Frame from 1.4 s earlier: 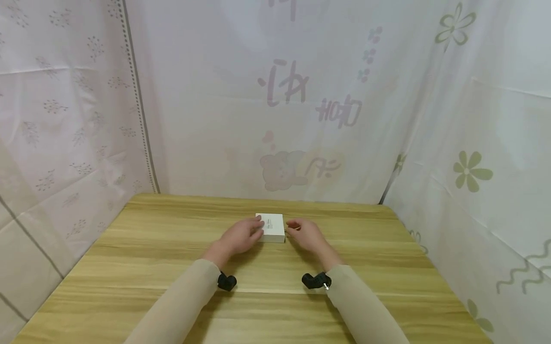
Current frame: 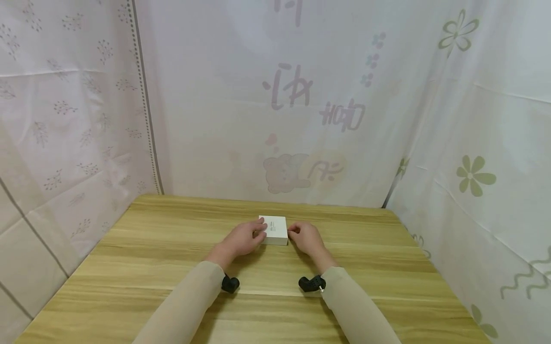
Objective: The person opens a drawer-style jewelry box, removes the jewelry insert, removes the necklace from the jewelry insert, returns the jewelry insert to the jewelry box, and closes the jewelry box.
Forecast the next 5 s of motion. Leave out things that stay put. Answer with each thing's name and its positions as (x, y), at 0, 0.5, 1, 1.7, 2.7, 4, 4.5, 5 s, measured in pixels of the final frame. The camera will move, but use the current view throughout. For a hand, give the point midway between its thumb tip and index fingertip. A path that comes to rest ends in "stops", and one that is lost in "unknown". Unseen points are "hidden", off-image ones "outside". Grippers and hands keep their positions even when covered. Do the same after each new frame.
right hand: (298, 232) (298, 233) (299, 233) (301, 233) (304, 233) (306, 233) stops

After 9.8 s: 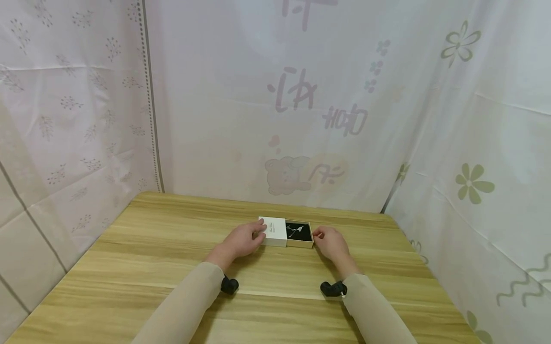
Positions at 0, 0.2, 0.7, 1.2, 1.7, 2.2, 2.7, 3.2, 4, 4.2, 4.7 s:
right hand: (323, 237) (322, 237) (322, 235) (323, 234) (320, 233) (320, 227) (314, 226) (312, 230) (315, 227) stops

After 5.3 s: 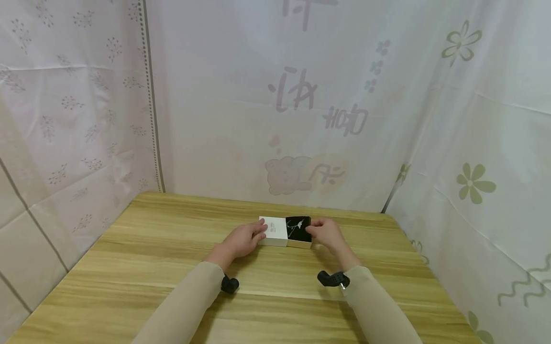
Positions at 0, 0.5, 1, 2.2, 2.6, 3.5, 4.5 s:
black square jewelry insert: (299, 228) (301, 224) (302, 215) (292, 204) (289, 203) (284, 206) (284, 207)
silver pendant necklace: (296, 226) (299, 221) (300, 213) (292, 203) stops
right hand: (317, 229) (320, 223) (321, 214) (313, 204) (310, 204) (303, 207) (301, 208)

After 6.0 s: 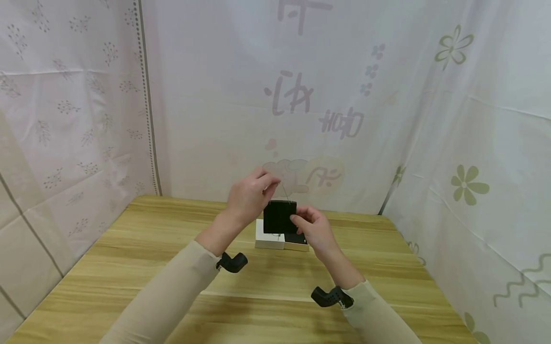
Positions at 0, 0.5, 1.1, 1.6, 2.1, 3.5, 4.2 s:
black square jewelry insert: (280, 217) (281, 218) (281, 222) (282, 223) (283, 223) stops
silver pendant necklace: (282, 188) (277, 185) (273, 182) (270, 180) (267, 178) (252, 183) (244, 193)
left hand: (288, 185) (284, 178) (277, 167) (268, 162) (262, 157) (254, 164) (243, 172)

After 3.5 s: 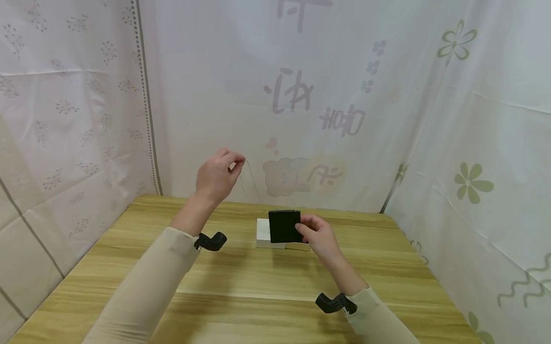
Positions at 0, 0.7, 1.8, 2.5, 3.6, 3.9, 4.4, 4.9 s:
silver pendant necklace: (252, 183) (244, 192) (199, 212) (211, 225) (217, 234) stops
left hand: (254, 163) (243, 172) (219, 187) (212, 201) (224, 228) (225, 234) (225, 234) (232, 228)

